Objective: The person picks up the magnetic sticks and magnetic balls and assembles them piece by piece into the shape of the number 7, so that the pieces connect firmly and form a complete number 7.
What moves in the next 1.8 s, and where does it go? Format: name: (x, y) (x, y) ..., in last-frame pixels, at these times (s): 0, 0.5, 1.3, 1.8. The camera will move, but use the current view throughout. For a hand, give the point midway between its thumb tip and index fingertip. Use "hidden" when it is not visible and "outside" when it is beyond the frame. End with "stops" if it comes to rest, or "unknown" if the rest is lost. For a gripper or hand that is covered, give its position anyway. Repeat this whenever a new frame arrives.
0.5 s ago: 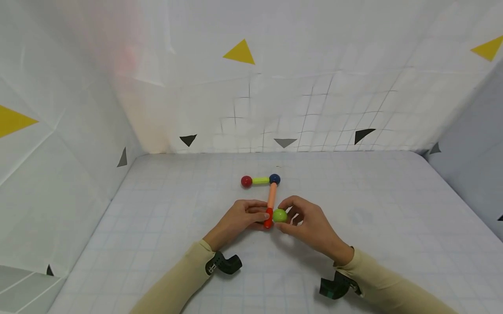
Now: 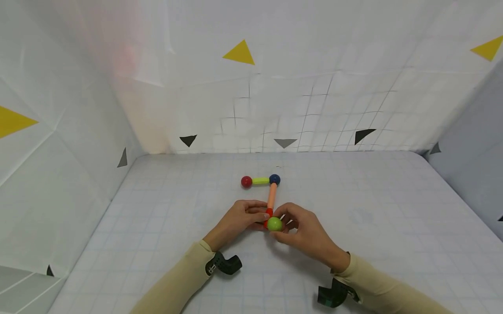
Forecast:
green magnetic ball: (274, 224) (269, 232) stops
right hand: (278, 227) (272, 235) stops

